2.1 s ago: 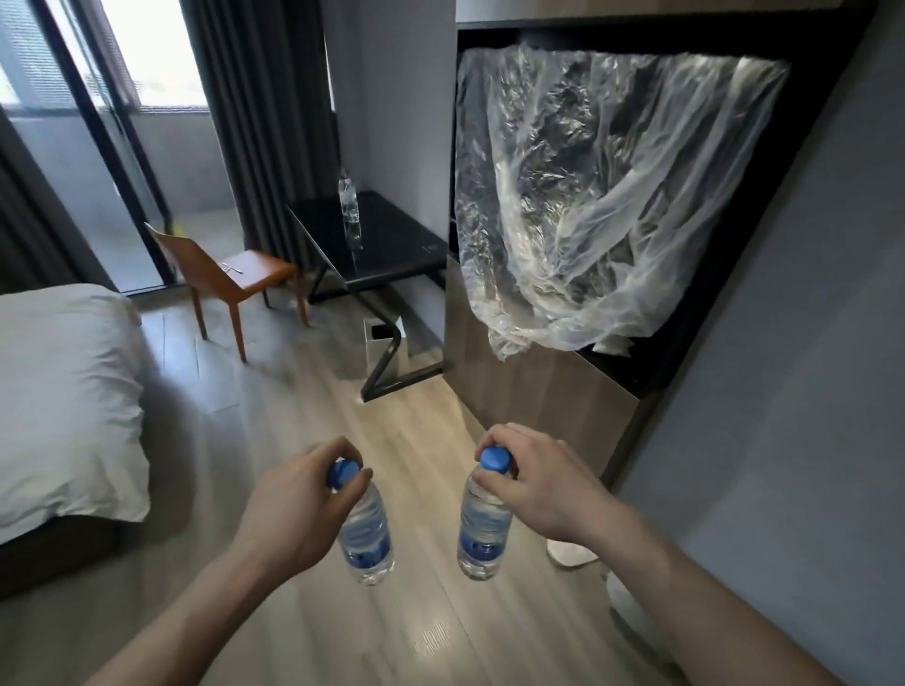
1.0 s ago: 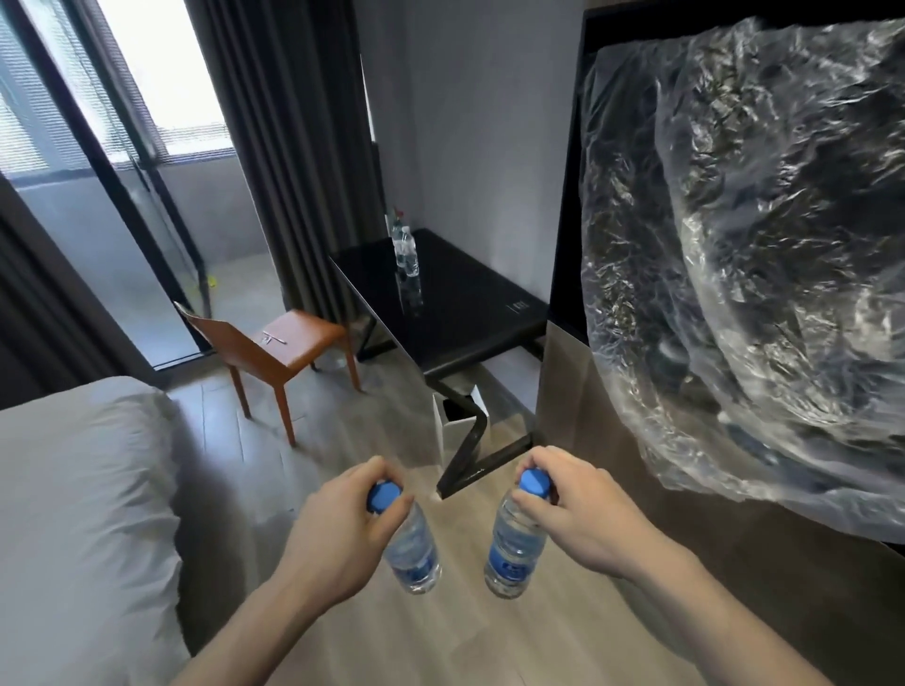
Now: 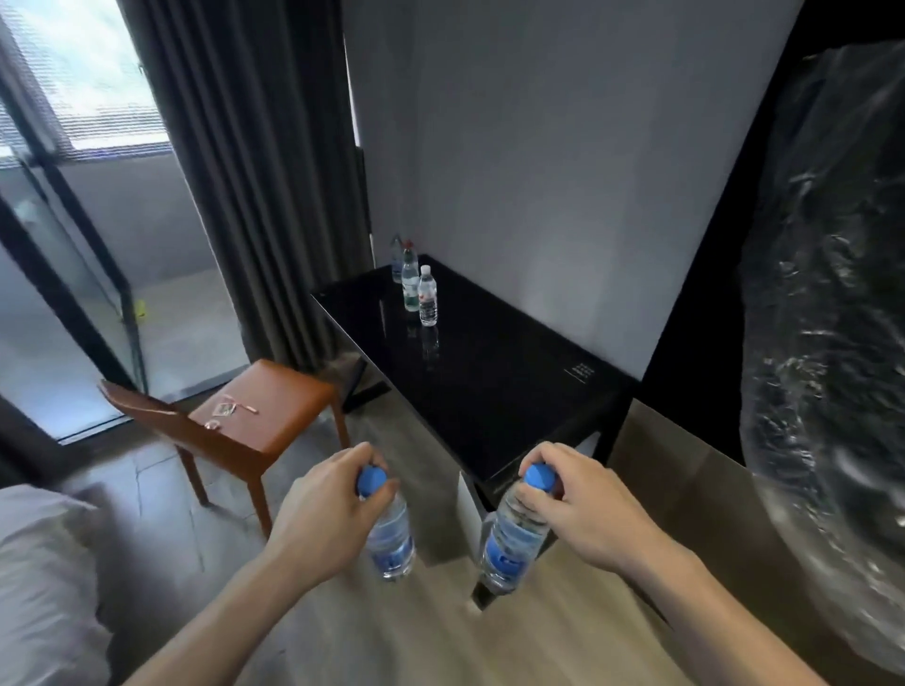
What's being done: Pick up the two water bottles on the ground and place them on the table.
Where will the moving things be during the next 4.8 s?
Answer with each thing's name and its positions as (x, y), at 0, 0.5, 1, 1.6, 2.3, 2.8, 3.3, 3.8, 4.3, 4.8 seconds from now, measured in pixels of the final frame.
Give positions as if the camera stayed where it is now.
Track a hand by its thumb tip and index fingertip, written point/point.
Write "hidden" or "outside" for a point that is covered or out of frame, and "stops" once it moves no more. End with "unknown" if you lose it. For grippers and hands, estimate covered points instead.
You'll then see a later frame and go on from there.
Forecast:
blue-capped water bottle: (389, 528) (400, 456) (395, 411) (411, 396) (417, 397) (418, 389) (419, 354) (419, 354) hidden hidden
blue-capped water bottle: (518, 532) (497, 405) (495, 363) (459, 334) (442, 335) (443, 336) (443, 337) (443, 337) hidden hidden
left hand: (397, 480)/(377, 486) (417, 346)/(405, 348) (418, 298)/(412, 295) (410, 281)/(407, 278) (407, 283)/(405, 279) (398, 277)/(399, 276) (407, 273)/(420, 265) (453, 396)/(491, 391) (626, 575)/(694, 585) outside
right hand: (516, 486)/(530, 483) (490, 359)/(498, 358) (483, 316)/(492, 315) (449, 297)/(453, 291) (429, 297)/(435, 292) (431, 298)/(444, 293) (433, 301)/(451, 288) (473, 447)/(517, 445) outside outside

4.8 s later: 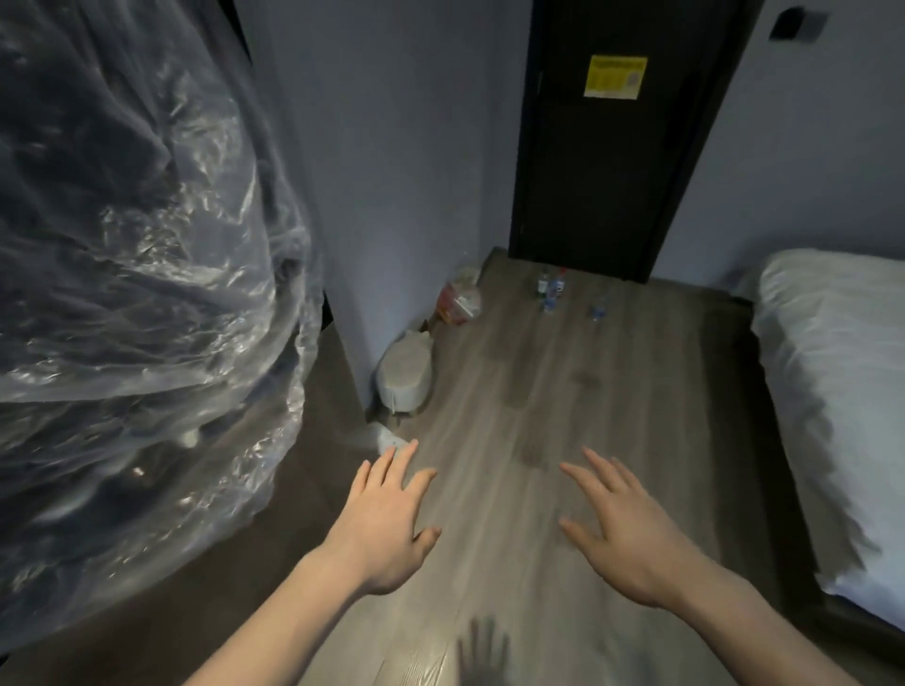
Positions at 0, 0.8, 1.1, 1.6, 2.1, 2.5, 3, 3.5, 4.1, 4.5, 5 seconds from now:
green-capped water bottle: (543, 284) (543, 284) (543, 284) (543, 284) (543, 284) (543, 284) (543, 284) (543, 284) (543, 284) (544, 284) (546, 262)
red-capped water bottle: (559, 284) (559, 284) (559, 284) (559, 284) (559, 284) (559, 284) (559, 284) (559, 284) (559, 284) (557, 284) (561, 264)
left hand: (443, 515)/(436, 456) (595, 298)/(578, 267) (586, 262)/(571, 238) (618, 201)/(612, 182) (632, 178)/(617, 170) (601, 178)/(589, 172) (588, 164)/(580, 159) (574, 174)/(564, 173) (557, 235)/(549, 236) (549, 268)/(542, 266) (551, 245)/(547, 245)
right hand: (560, 508)/(564, 451) (674, 292)/(664, 268) (659, 254)/(652, 235) (680, 200)/(679, 188) (682, 171)/(677, 162) (652, 161)/(646, 155) (632, 151)/(629, 146) (606, 167)/(600, 168) (575, 230)/(573, 233) (557, 264)/(558, 265) (563, 242)/(563, 243)

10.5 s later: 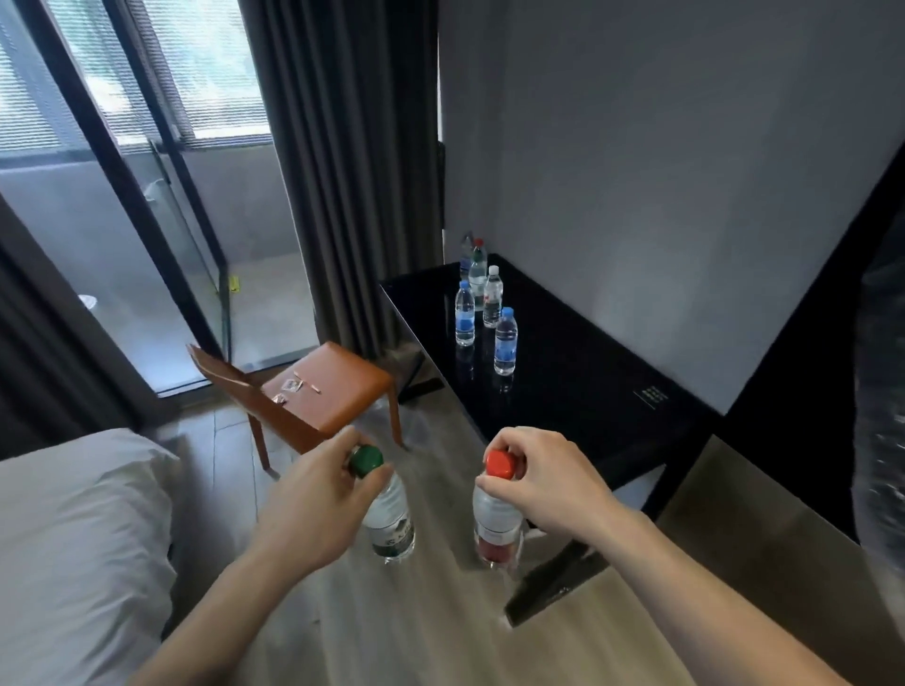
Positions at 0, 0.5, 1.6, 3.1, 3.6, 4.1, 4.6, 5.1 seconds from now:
green-capped water bottle: (385, 508) (343, 395) (374, 273) (423, 269) (428, 267) (426, 268) (426, 268) hidden
red-capped water bottle: (498, 513) (426, 394) (416, 261) (428, 259) (428, 259) (429, 262) (429, 262) hidden
left hand: (389, 463)/(371, 461) (339, 339)/(327, 337) (373, 235)/(368, 232) (419, 239)/(422, 239) (427, 237)/(431, 236) (419, 219)/(426, 217) (426, 234)/(436, 227) (475, 329)/(499, 330)
right hand: (474, 475)/(493, 468) (406, 355)/(420, 351) (408, 239)/(416, 237) (421, 239)/(427, 242) (424, 238)/(430, 244) (422, 235)/(437, 233) (423, 257)/(438, 250) (459, 373)/(497, 380)

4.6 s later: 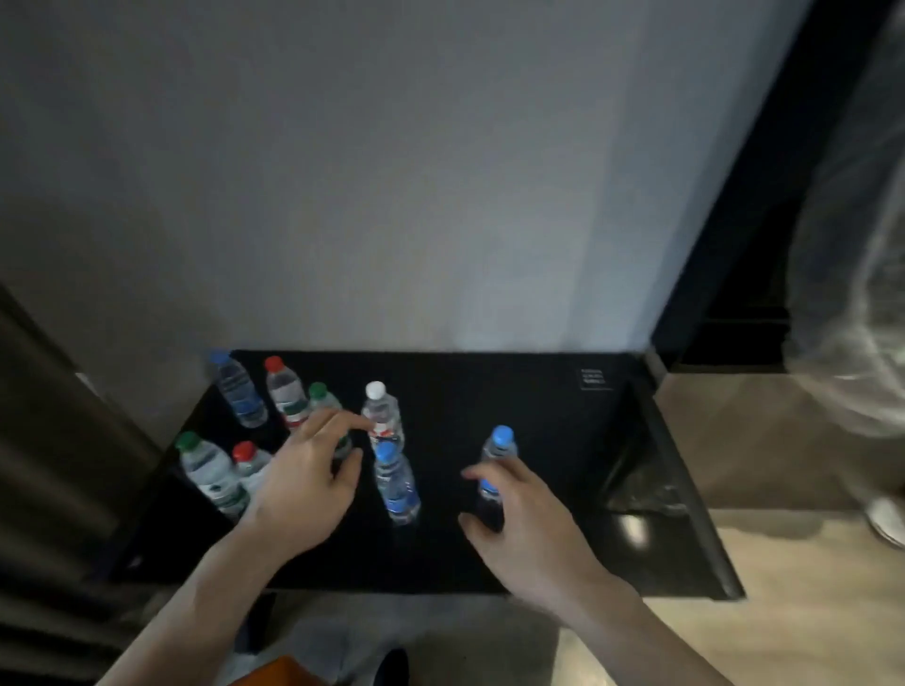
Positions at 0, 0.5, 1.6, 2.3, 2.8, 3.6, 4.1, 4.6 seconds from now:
left hand: (347, 454)/(364, 426) (791, 551)/(812, 513) outside outside outside outside outside outside
right hand: (451, 511)/(452, 467) outside outside outside outside outside outside outside

